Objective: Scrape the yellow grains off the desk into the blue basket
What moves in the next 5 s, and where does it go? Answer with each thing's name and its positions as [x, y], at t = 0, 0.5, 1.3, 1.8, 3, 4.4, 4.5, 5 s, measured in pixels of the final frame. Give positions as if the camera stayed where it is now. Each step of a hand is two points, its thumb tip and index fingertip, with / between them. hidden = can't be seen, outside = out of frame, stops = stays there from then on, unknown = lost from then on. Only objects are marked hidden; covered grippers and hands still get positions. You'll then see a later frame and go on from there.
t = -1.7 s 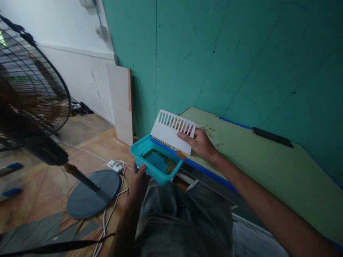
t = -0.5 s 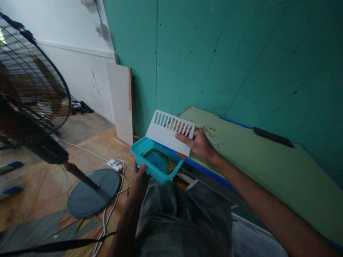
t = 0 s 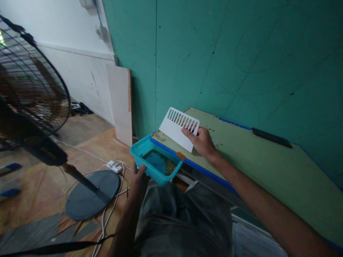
white slotted scraper: [180, 129] [176, 130] [174, 132] [174, 132] [172, 131] [172, 133] [173, 132] [170, 134]
right hand: [182, 129]/[182, 133] [179, 132]/[180, 136] [178, 133]/[178, 134] [178, 134]/[177, 135] [177, 134]/[176, 135] [176, 135]/[178, 140] [176, 135]/[177, 138] [175, 136]/[175, 138]

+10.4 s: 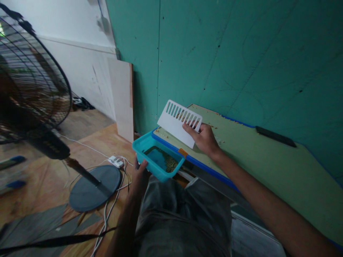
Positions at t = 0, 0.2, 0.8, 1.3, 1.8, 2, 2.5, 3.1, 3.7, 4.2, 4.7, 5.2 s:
white slotted scraper: [180, 124] [177, 127] [175, 128] [174, 129] [181, 122] [173, 130] [194, 128] [209, 118] [198, 121] [195, 121] [192, 121] [187, 125]
yellow grains: hidden hidden hidden hidden hidden hidden hidden [190, 127] [188, 131] [187, 132] [186, 134] [177, 139]
left hand: [146, 158]/[143, 149] [147, 158]/[142, 149] [147, 158]/[143, 149] [147, 157]/[143, 149] [147, 158]/[143, 150] [147, 157]/[144, 150] [147, 158]/[144, 152] [150, 157]/[149, 146] [147, 158]/[146, 150] [148, 156]/[147, 148] unknown
right hand: [183, 126]/[183, 132] [180, 129]/[181, 132] [179, 130]/[179, 133] [178, 132]/[178, 135] [184, 125]/[185, 132] [179, 132]/[181, 138] [197, 129]/[197, 133] [213, 118]/[215, 127] [201, 122]/[201, 127] [198, 123]/[199, 127] [197, 123]/[197, 128] [191, 127]/[190, 128]

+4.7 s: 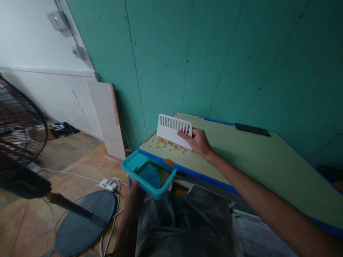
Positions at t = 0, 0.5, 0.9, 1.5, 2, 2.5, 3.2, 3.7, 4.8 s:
white slotted scraper: [174, 131] [170, 135] [169, 136] [166, 141] [165, 141] [164, 142] [159, 144] [159, 141] [173, 133]
yellow grains: [170, 144] [163, 151] [162, 152] [158, 154] [155, 154] [154, 154] [154, 158] hidden [166, 145]
right hand: [178, 132]/[180, 137] [173, 137]/[174, 137] [173, 139]/[173, 138] [172, 139]/[178, 149] [171, 141]/[176, 137] [171, 141]/[174, 137] [167, 145]/[170, 140] [168, 142]/[172, 140] [179, 132]/[184, 132]

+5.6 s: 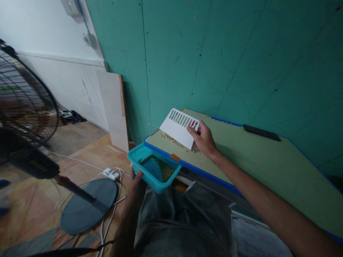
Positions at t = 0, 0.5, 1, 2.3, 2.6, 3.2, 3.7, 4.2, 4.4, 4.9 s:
blue plastic basket: [154, 167] [154, 167] [155, 167] [155, 167] [155, 167] [161, 173] [161, 173] [160, 172] [158, 172] [155, 169]
white slotted scraper: [180, 128] [179, 129] [177, 130] [172, 132] [172, 133] [169, 135] [166, 138] [180, 128] [178, 130] [176, 132]
yellow grains: [171, 139] [172, 140] [171, 141] [169, 147] [168, 148] [166, 151] [161, 158] [162, 139] stops
left hand: [142, 167]/[140, 161] [142, 167]/[140, 160] [142, 167]/[140, 160] [142, 167]/[139, 160] [142, 168]/[139, 160] [147, 172]/[146, 161] [147, 172]/[146, 160] [146, 172]/[143, 162] [144, 172]/[140, 163] [142, 170]/[139, 163]
right hand: [187, 127]/[191, 128] [186, 128]/[190, 129] [184, 129]/[189, 130] [179, 132]/[184, 132] [178, 132]/[183, 133] [176, 135]/[181, 135] [173, 140]/[178, 137] [187, 126]/[192, 127] [186, 127]/[190, 128] [182, 129]/[187, 130]

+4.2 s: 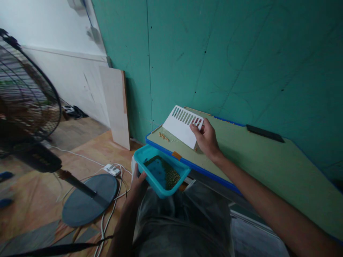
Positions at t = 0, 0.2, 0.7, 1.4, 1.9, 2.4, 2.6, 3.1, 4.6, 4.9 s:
white slotted scraper: [183, 126] [181, 128] [178, 129] [175, 131] [173, 132] [172, 132] [172, 132] [171, 133] [170, 134] [181, 129]
yellow grains: [164, 136] [164, 136] [164, 138] [162, 139] [159, 141] [159, 142] [158, 142] [158, 143] hidden hidden
right hand: [190, 124]/[194, 125] [188, 125]/[193, 126] [185, 127]/[190, 128] [183, 129]/[187, 130] [181, 131]/[186, 130] [181, 131]/[184, 130] [180, 131]/[184, 131] [180, 132]/[184, 131] [178, 134]/[185, 133] [185, 129]/[193, 130]

